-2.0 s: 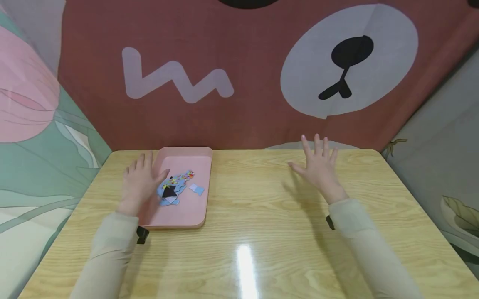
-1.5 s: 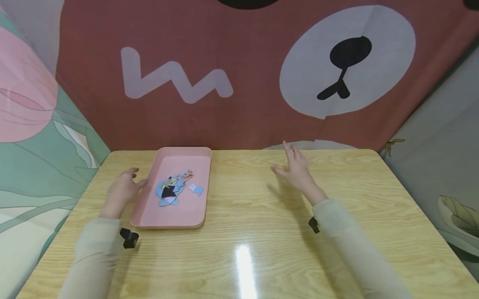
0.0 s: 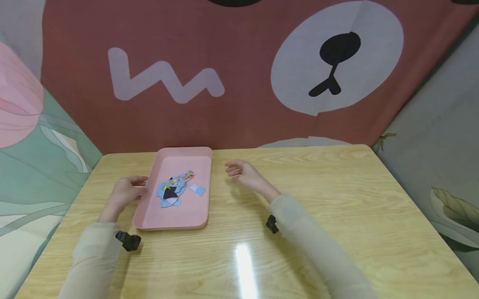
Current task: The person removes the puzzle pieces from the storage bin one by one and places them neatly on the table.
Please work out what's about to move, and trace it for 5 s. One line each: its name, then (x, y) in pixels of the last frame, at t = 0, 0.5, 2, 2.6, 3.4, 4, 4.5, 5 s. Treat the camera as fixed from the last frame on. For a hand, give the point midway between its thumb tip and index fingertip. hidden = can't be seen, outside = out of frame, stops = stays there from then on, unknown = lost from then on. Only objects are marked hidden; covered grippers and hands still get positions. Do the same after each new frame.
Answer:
pink plastic tray: (177, 189) (183, 188) (192, 190) stops
blue and white rectangular puzzle piece: (198, 189) (198, 189) (198, 189) (209, 190) (209, 185) (226, 161) (239, 158) (254, 160)
left hand: (149, 184) (154, 186) (163, 187) stops
right hand: (231, 172) (216, 177) (213, 185) (213, 189) (209, 181) (230, 159) (244, 156) (260, 158)

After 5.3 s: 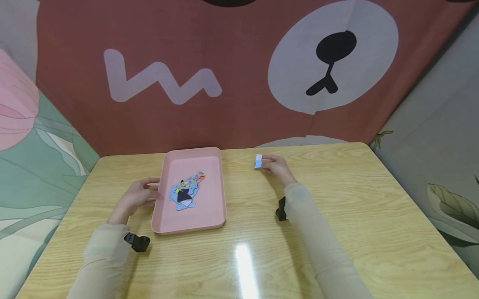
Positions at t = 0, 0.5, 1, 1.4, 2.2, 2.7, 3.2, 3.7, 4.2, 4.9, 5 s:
pink plastic tray: (191, 190) (191, 190) (190, 191) (190, 191) (191, 191) (191, 191) (190, 190) (192, 190) (196, 191) (200, 191) (201, 191)
left hand: (162, 188) (162, 188) (162, 188) (162, 188) (162, 188) (161, 182) (162, 183) (164, 183) (167, 183) (171, 184) (172, 184)
right hand: (264, 160) (268, 162) (267, 163) (267, 163) (263, 163) (266, 164) (247, 161) (225, 164) (206, 176) (200, 188) (199, 189)

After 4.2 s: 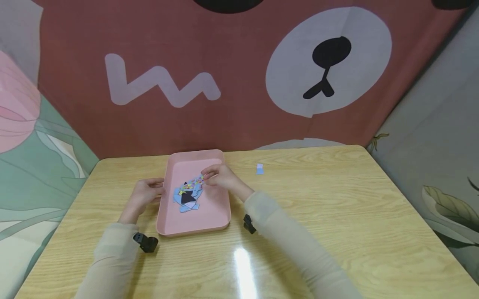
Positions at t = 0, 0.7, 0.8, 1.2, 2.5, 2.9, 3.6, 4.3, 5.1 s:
blue triangular puzzle piece with black back: (188, 198) (188, 198) (188, 198) (188, 198) (196, 196) (197, 190) (226, 163) (253, 159) (270, 160)
right hand: (205, 178) (198, 190) (198, 191) (197, 194) (195, 197) (200, 188) (230, 161) (259, 156) (277, 158)

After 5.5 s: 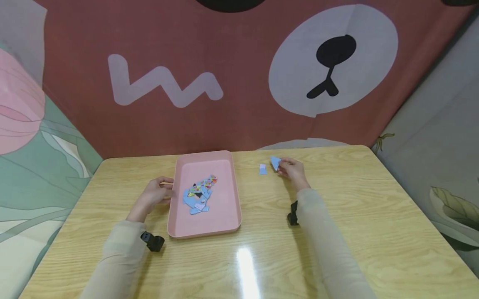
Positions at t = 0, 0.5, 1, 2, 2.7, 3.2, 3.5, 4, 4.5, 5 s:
right hand: (282, 161) (284, 164) (284, 165) (283, 167) (244, 161) (220, 175) (215, 179) (210, 186) (208, 188) (204, 194)

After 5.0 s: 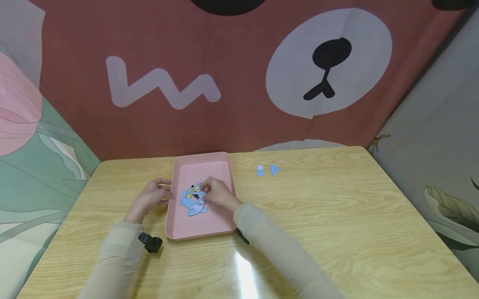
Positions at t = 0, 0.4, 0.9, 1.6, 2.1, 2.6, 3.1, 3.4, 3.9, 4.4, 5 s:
small blue wedge puzzle piece: (203, 198) (204, 195) (204, 195) (207, 187) (230, 170) (251, 164) (271, 162) (281, 164) (287, 166) stops
right hand: (202, 195) (204, 196) (204, 197) (207, 183) (231, 165) (255, 162) (276, 160) (287, 162) (293, 165) stops

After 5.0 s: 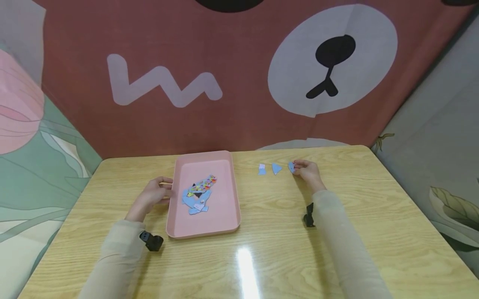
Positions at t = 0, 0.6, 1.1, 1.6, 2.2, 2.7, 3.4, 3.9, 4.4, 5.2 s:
long blue and pale pink puzzle piece: (202, 202) (202, 202) (202, 202) (202, 202) (202, 202) (202, 202) (203, 201) (202, 203) (203, 198) (224, 168)
right hand: (296, 167) (297, 168) (272, 164) (230, 173) (211, 184) (208, 193) (206, 199) (207, 203) (208, 197) (229, 167)

